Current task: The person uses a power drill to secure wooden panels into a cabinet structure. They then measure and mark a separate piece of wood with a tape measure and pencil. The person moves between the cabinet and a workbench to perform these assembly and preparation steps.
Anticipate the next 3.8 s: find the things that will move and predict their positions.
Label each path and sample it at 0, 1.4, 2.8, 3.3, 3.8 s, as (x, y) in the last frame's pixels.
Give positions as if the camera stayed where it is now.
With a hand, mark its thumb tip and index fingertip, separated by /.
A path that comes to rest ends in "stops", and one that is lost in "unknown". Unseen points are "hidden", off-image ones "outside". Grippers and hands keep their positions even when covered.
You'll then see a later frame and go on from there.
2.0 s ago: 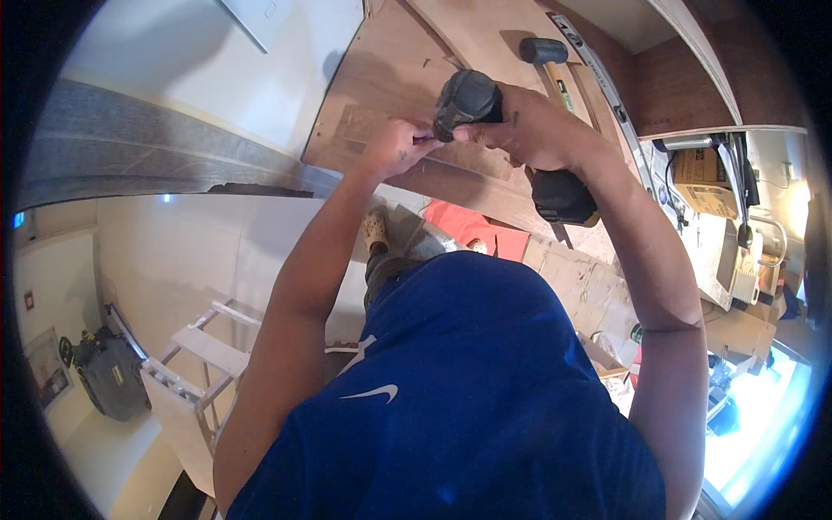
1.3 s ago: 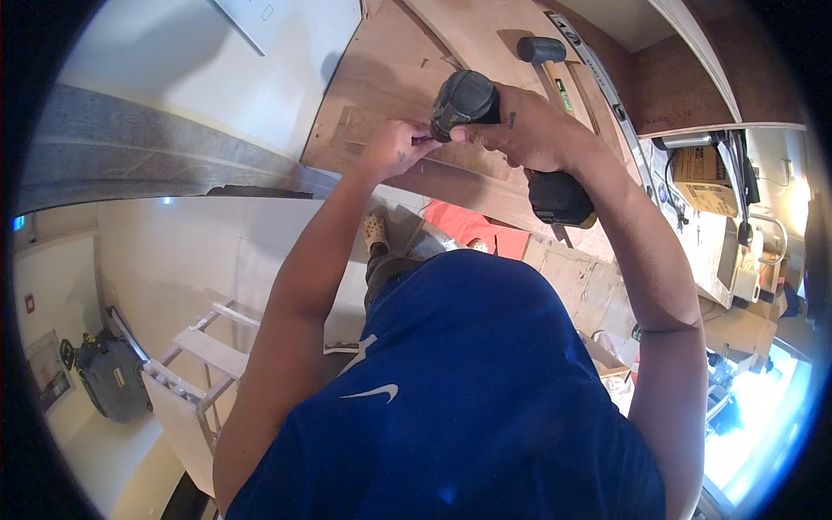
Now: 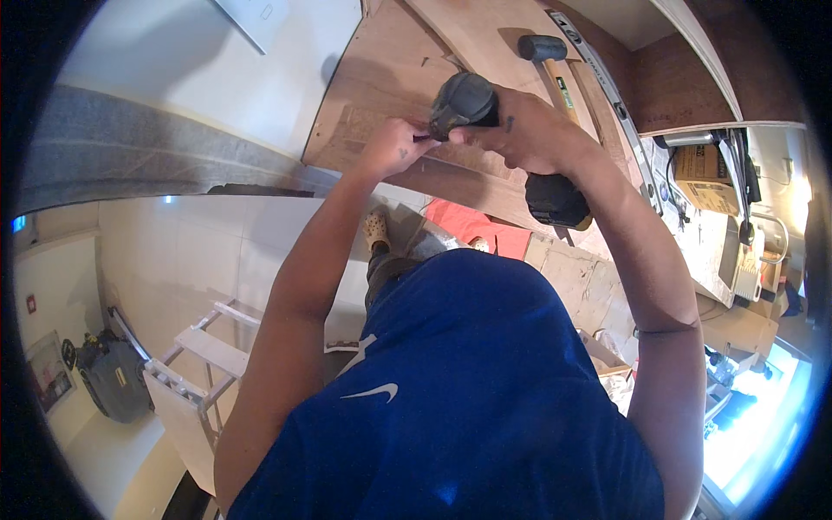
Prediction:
cordless power drill: (495, 138) (494, 136) (564, 230) (559, 196) (428, 100)
black screw: hidden hidden (465, 90) (415, 99) (356, 113)
left hand: (438, 146)/(434, 137) (435, 157)/(432, 146) (457, 93)/(453, 91) (357, 91)/(357, 82) (357, 118)/(356, 113)
right hand: (452, 142)/(477, 108) (455, 147)/(470, 112) (546, 244)/(559, 201) (543, 206)/(546, 175) (377, 102)/(402, 89)

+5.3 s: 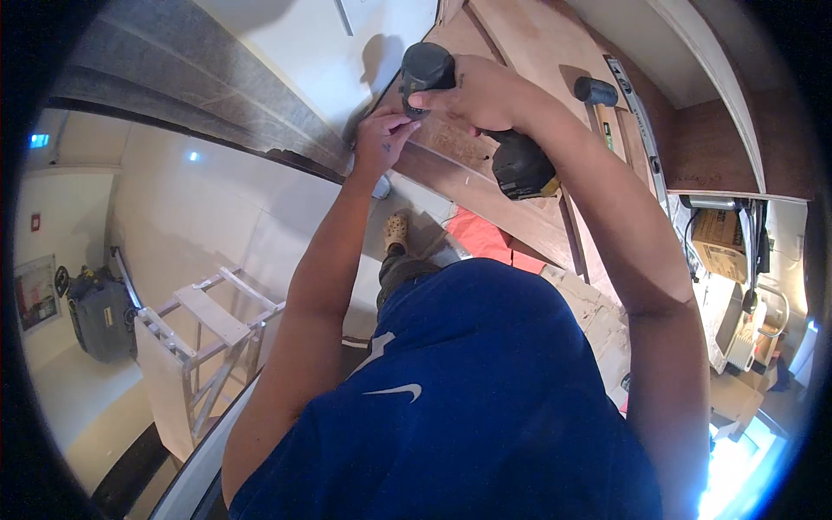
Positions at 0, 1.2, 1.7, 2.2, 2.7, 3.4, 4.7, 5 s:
cordless power drill: (462, 107) (453, 109) (449, 112) (506, 117) (699, 281) (653, 365) (680, 346) (664, 377)
short plywood strip: (455, 140) (455, 140) (455, 140) (455, 140) (549, 175) (516, 157) (505, 170) (495, 162)
left hand: (416, 125)/(410, 120) (416, 127)/(416, 117) (415, 127)/(413, 119) (412, 135)/(410, 105) (466, 180)/(486, 140) (478, 182)/(496, 150) (425, 151)/(443, 111) (416, 145)/(436, 104)
right hand: (415, 109)/(443, 103) (407, 116)/(438, 98) (405, 122)/(434, 96) (474, 111)/(490, 95) (704, 278)/(709, 269) (677, 374)/(676, 361) (678, 340)/(680, 342) (667, 370)/(667, 371)

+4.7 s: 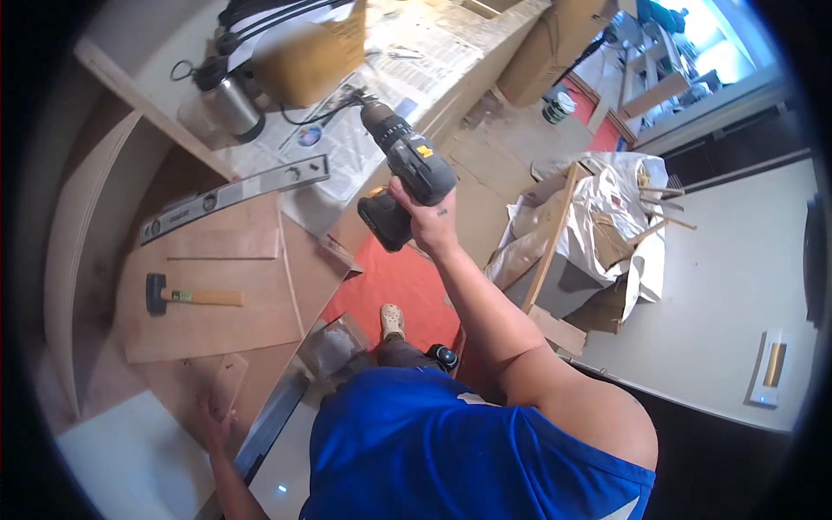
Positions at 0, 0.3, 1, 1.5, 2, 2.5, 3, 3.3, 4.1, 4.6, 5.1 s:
cordless power drill: (406, 172) (474, 177) (478, 177) (465, 182) (361, 179) (248, 159) (92, 204) (47, 197) (70, 216) hidden hidden
short plywood strip: (226, 387) (225, 386) (224, 386) (228, 395) (218, 397) (212, 400) (166, 432) (135, 454) hidden hidden hidden
left hand: (232, 415)/(205, 395) (230, 414)/(202, 395) (231, 411)/(205, 393) (231, 414)/(206, 396) (238, 413)/(215, 392) (253, 407)/(231, 388) (213, 404)/(195, 386) (191, 440)/(183, 415) unknown
right hand: (389, 184)/(401, 168) (458, 177)/(467, 167) (467, 182)/(474, 175) (457, 181)/(463, 177) (359, 187)/(364, 162) (267, 132)/(271, 127) (107, 198)/(119, 162) (56, 153)/(69, 143) (62, 185)/(62, 165) unknown

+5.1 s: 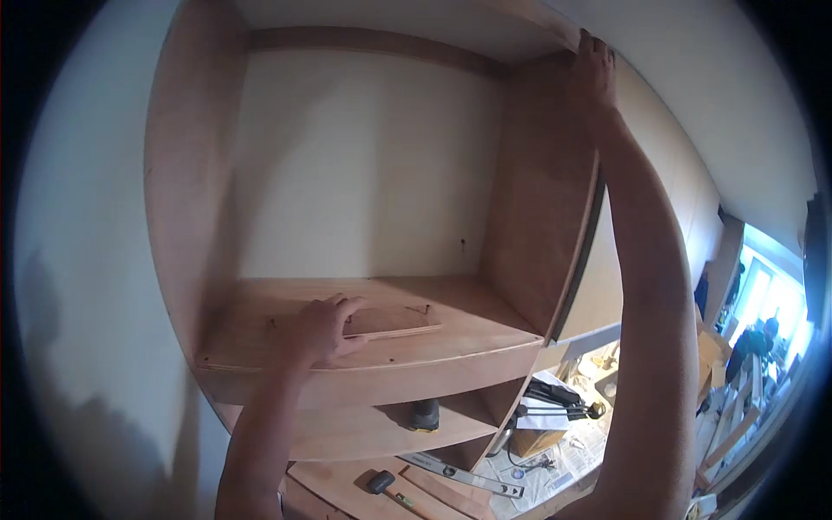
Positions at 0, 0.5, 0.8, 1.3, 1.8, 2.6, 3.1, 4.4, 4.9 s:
short plywood strip: (358, 322) (376, 279) (452, 140) (546, 72) (547, 72) (551, 77) (548, 74) (373, 317) (373, 317)
left hand: (363, 341)/(358, 304) (384, 297)/(389, 258) (443, 186)/(441, 143) (462, 351)/(476, 315) (456, 358)/(470, 329) (460, 357)/(468, 331) (457, 356)/(465, 330) (438, 264)/(426, 254) (363, 324)/(366, 299)
right hand: (578, 62)/(583, 30) (433, 290)/(414, 250) (491, 169)/(483, 144) (529, 76)/(530, 66) (549, 69)/(543, 61) (559, 75)/(546, 66) (560, 76)/(549, 67) (487, 259)/(482, 239) outside

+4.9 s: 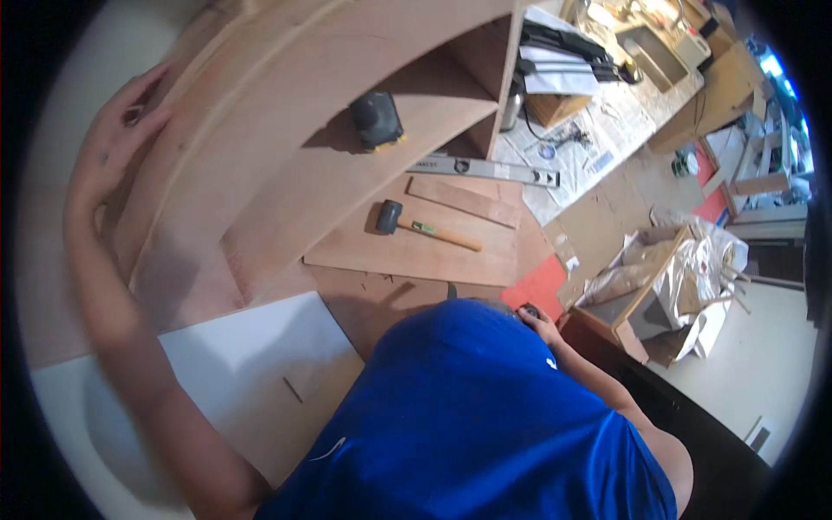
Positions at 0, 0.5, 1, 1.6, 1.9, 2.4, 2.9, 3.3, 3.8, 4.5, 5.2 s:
black tape measure: (530, 313) (559, 256) (630, 95) hidden hidden hidden hidden hidden hidden hidden hidden
left hand: (165, 108)/(164, 68) (282, 122)/(267, 66) (579, 69)/(584, 18) unknown
right hand: (533, 300)/(533, 300) (545, 259)/(535, 235) (596, 205)/outside unknown

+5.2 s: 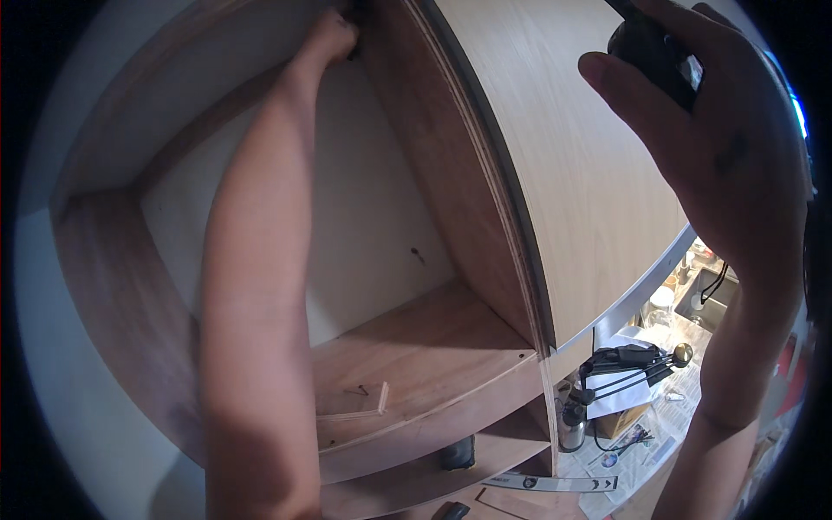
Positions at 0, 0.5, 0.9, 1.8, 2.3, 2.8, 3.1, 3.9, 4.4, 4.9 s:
black tape measure: (653, 62) (688, 73) (683, 89) (748, 92) (700, 67) (674, 41) (670, 94) (682, 83) (633, 60) (624, 63)
left hand: (363, 19)/(371, 6) (366, 9)/(363, 7) (345, 15)/(344, 21) (377, 16)/(362, 13) (368, 32)/(359, 34) (341, 33)/(341, 38) (333, 13)/(346, 20) (358, 22)/(349, 15) (346, 27)/(343, 25) (365, 24)/(356, 32)
right hand: (628, 109)/(649, 23) (656, 120)/(679, 31) (638, 139)/(662, 44) (648, 138)/(666, 37) (614, 145)/(634, 47) (613, 136)/(631, 45) (623, 165)/(647, 72) (589, 162)/(613, 71) (591, 156)/(611, 64) (586, 150)/(605, 60)

